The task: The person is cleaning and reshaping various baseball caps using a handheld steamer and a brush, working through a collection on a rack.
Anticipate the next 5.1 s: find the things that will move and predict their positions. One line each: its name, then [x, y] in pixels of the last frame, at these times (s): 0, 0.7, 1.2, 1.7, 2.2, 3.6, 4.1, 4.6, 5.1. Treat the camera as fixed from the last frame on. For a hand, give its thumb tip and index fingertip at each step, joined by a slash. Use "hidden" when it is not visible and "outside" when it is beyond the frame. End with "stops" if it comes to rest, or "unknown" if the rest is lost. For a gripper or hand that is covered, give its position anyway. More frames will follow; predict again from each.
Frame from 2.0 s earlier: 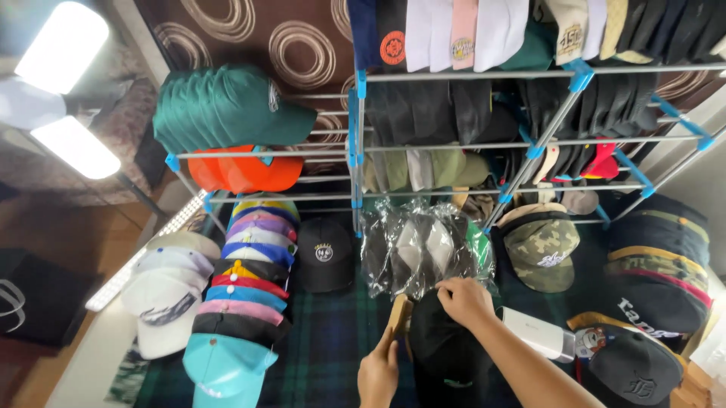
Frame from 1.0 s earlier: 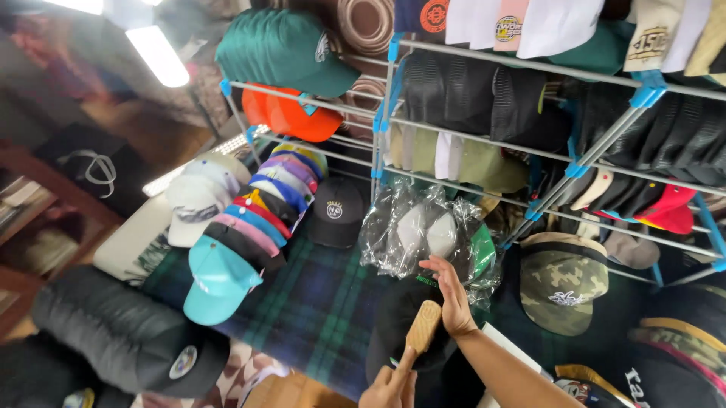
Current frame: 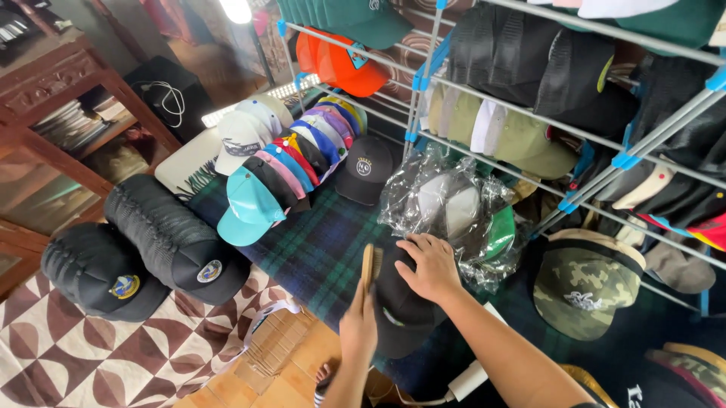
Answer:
wooden hand brush: [366, 278] [361, 317] [358, 339] [337, 321] [377, 361] [375, 231] [415, 228] [480, 294] hidden
right hand: [398, 262]/[399, 243] [396, 262]/[397, 244] [397, 260]/[397, 242] [398, 259]/[398, 242] [399, 259]/[399, 242] [422, 253]/[421, 247] [397, 361]/[414, 356] [395, 342]/[405, 343] [394, 343]/[400, 344]

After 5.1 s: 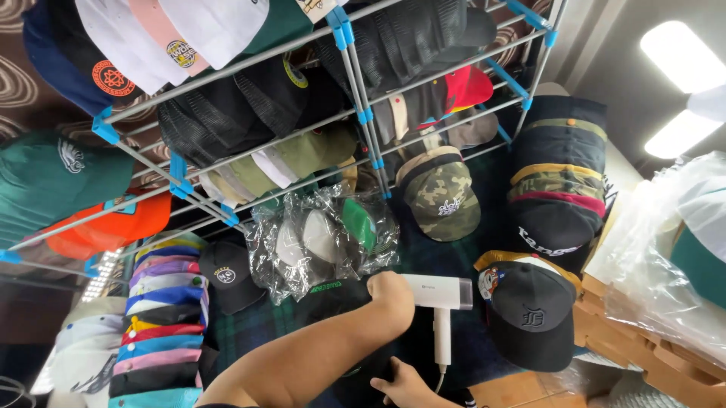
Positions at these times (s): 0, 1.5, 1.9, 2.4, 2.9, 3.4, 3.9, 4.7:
wooden hand brush: hidden [296, 344] [299, 363] [287, 353] [289, 364] stops
black cap with green logo: [338, 312] [338, 312] [338, 312] [338, 312] [339, 332] [403, 373] [398, 365] [368, 361]
left hand: [391, 313]/[394, 309] [281, 368]/[287, 355] [298, 380]/[304, 393] [300, 349]/[301, 333] [295, 345]/[284, 320] [363, 402]/[352, 376] [346, 395]/[345, 384] [313, 349]/[324, 357]
right hand: [371, 377]/[377, 371] [386, 373]/[391, 366] [401, 359]/[410, 355] [385, 316]/[383, 305] [379, 315]/[377, 286] [436, 323]/[424, 315] [413, 306]/[408, 309] [395, 312]/[390, 315]

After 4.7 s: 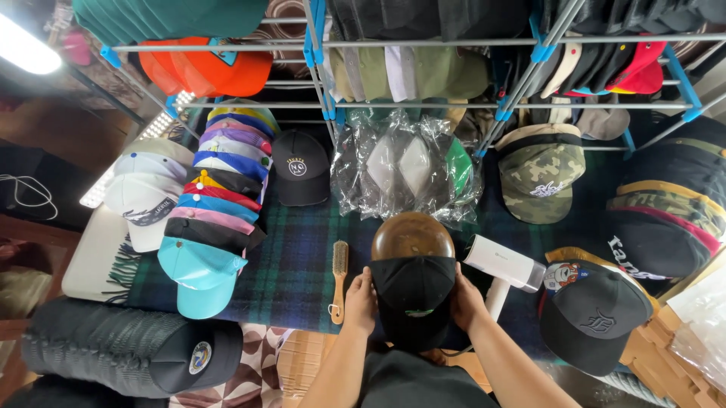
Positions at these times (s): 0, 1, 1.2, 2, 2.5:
black cap with green logo: [414, 299] [422, 316] [397, 312] [299, 205] [311, 182]
left hand: [367, 269]/[374, 280] [369, 298]/[396, 292] [334, 288]/[363, 276] [264, 237]/[264, 228] [294, 210]/[286, 207]
right hand: [457, 267]/[446, 267] [457, 283]/[449, 294] [436, 278]/[430, 289] [330, 195]/[329, 189] [313, 187]/[339, 182]

